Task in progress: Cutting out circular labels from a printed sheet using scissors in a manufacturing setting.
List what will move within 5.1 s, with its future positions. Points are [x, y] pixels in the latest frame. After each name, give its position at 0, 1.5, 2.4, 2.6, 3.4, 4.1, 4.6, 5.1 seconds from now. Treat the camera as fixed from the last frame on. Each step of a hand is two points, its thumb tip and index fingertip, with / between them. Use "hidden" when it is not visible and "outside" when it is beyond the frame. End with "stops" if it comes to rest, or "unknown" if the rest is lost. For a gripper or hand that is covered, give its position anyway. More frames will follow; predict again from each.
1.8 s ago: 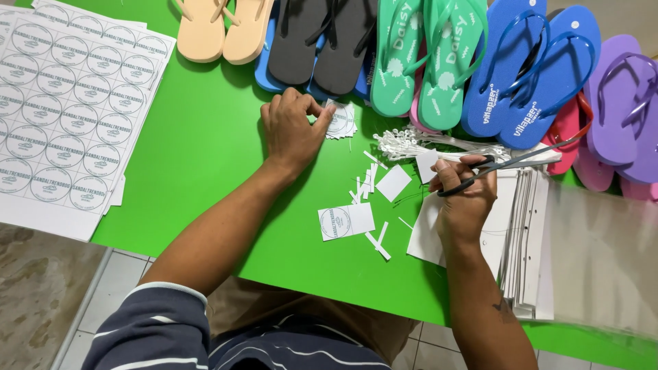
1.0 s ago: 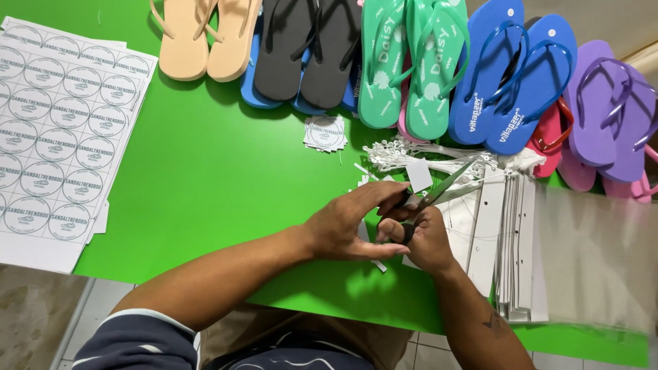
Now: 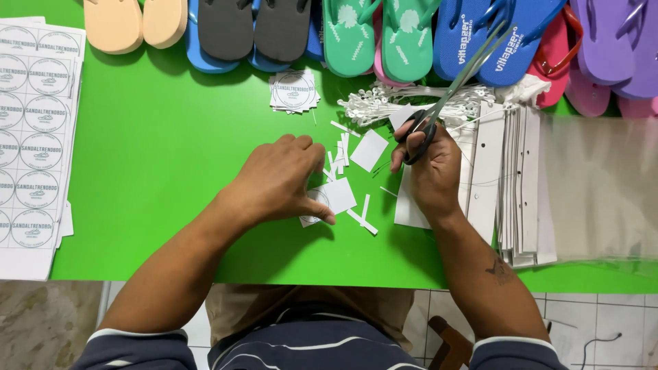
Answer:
black-handled scissors: [437, 109] [479, 109] [464, 111] [463, 112] [446, 135] [412, 129] [387, 139] [353, 158]
paper label with round logo: [321, 202] [326, 205] [339, 199] [348, 184] [351, 144] [325, 115] [298, 89] [310, 100]
left hand: [334, 226]/[312, 174] [342, 210]/[344, 164] [336, 213]/[337, 190] [346, 195]/[348, 180] [354, 145]/[347, 147] [333, 115]/[322, 127] [300, 88]/[293, 102] [312, 96]/[307, 107]
right hand: [420, 130]/[401, 135] [424, 119]/[422, 115] [408, 122]/[412, 116] [405, 127]/[409, 118] [379, 146]/[408, 126] [374, 151]/[372, 147] [371, 163]/[362, 171] [349, 197]/[348, 207]

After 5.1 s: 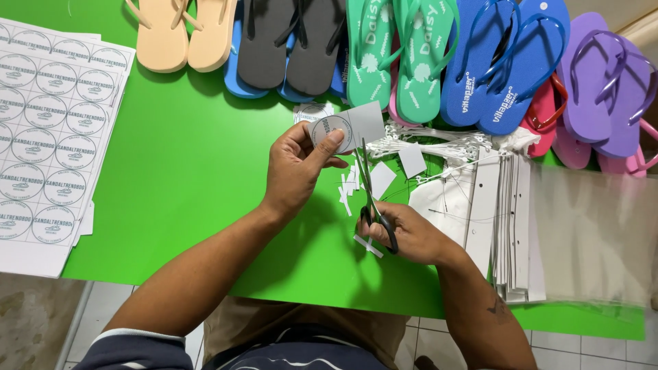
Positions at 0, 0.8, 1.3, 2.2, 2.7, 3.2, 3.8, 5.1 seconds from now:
black-handled scissors: [368, 187] [369, 189] [369, 189] [368, 188] [368, 188] [368, 188] [364, 190] [427, 160]
paper label with round logo: [335, 133] [343, 146] [343, 149] [342, 148] [341, 148] [339, 148] [333, 153] [345, 160]
left hand: [342, 129]/[335, 138] [350, 141]/[343, 152] [352, 144]/[343, 154] [353, 142]/[343, 152] [351, 143]/[344, 151] [352, 142]/[344, 150] [343, 142]/[335, 154] [364, 171]/[354, 162]
right hand: [363, 222]/[359, 232] [362, 214]/[359, 228] [359, 215]/[359, 228] [361, 217]/[363, 233] [360, 217]/[365, 234] [359, 217]/[366, 235] [357, 221]/[367, 236] [411, 183]/[391, 187]

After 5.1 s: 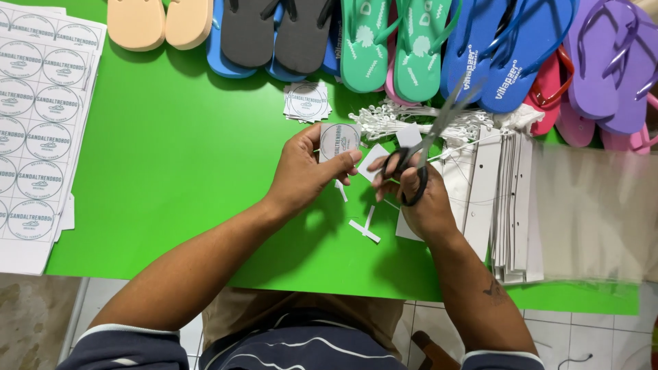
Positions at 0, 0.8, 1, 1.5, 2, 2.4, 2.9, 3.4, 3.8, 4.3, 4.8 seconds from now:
black-handled scissors: [427, 141] [474, 148] [475, 148] [483, 151] [462, 153] [450, 161] [448, 164] [406, 160] [369, 174] stops
paper label with round logo: [339, 143] [384, 149] [384, 148] [383, 162] [374, 156] [368, 165] [368, 156] [340, 123] [342, 126] stops
left hand: [360, 154]/[349, 144] [336, 123]/[338, 122] [373, 157]/[365, 144] [371, 174]/[365, 174] [367, 154]/[360, 155] [370, 178]/[361, 174] [373, 160]/[364, 157] [353, 132]/[341, 139] stops
right hand: [409, 166]/[388, 170] [403, 154]/[428, 147] [404, 153]/[428, 147] [417, 146]/[437, 145] [394, 159]/[422, 148] [386, 167]/[418, 155] [379, 171]/[410, 159] [386, 187]/[365, 186] [354, 205]/[355, 220] stops

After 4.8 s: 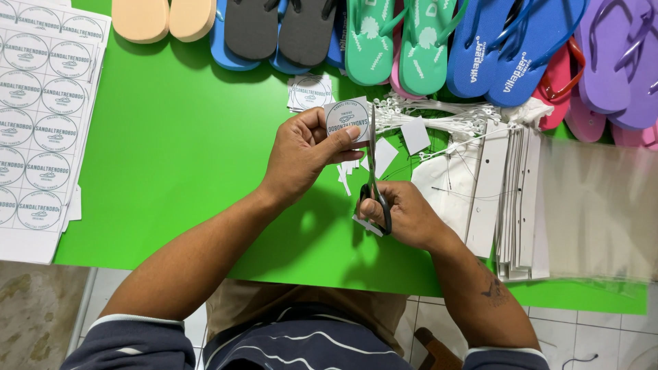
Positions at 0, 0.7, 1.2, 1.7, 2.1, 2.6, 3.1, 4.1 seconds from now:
black-handled scissors: [372, 170] [372, 168] [404, 151] [458, 156] [460, 158] [476, 146] [479, 151] [473, 152]
paper label with round logo: [347, 120] [346, 119] [347, 118] [377, 140] [389, 155] [386, 163] [382, 147] [353, 113]
left hand: [361, 127]/[347, 135] [359, 126]/[345, 134] [359, 124]/[349, 131] [371, 146]/[373, 160] [383, 154]/[385, 136] [375, 172]/[375, 169] [373, 154]/[368, 152] [349, 115]/[339, 118]
right hand: [356, 198]/[358, 215] [356, 198]/[365, 217] [388, 174]/[368, 186] [386, 168]/[416, 151] [389, 166]/[417, 153] [407, 151]/[433, 143] stops

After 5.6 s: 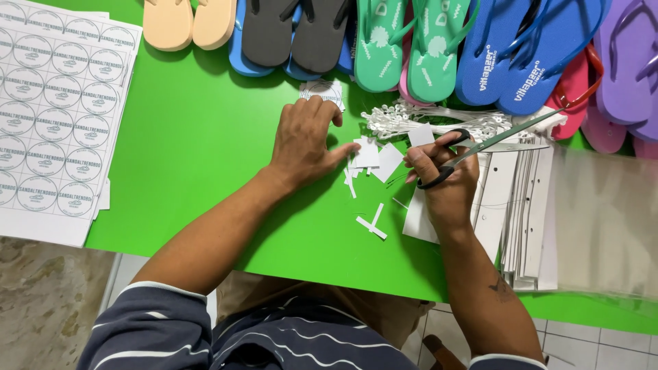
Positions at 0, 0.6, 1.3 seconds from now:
black-handled scissors: [477, 148] [473, 143] [383, 150]
left hand: [355, 146]/[335, 122] [391, 188]/[375, 151] [389, 204]/[390, 150]
right hand: [414, 149]/[437, 141] [429, 154]/[418, 153] [370, 188]/[372, 186]

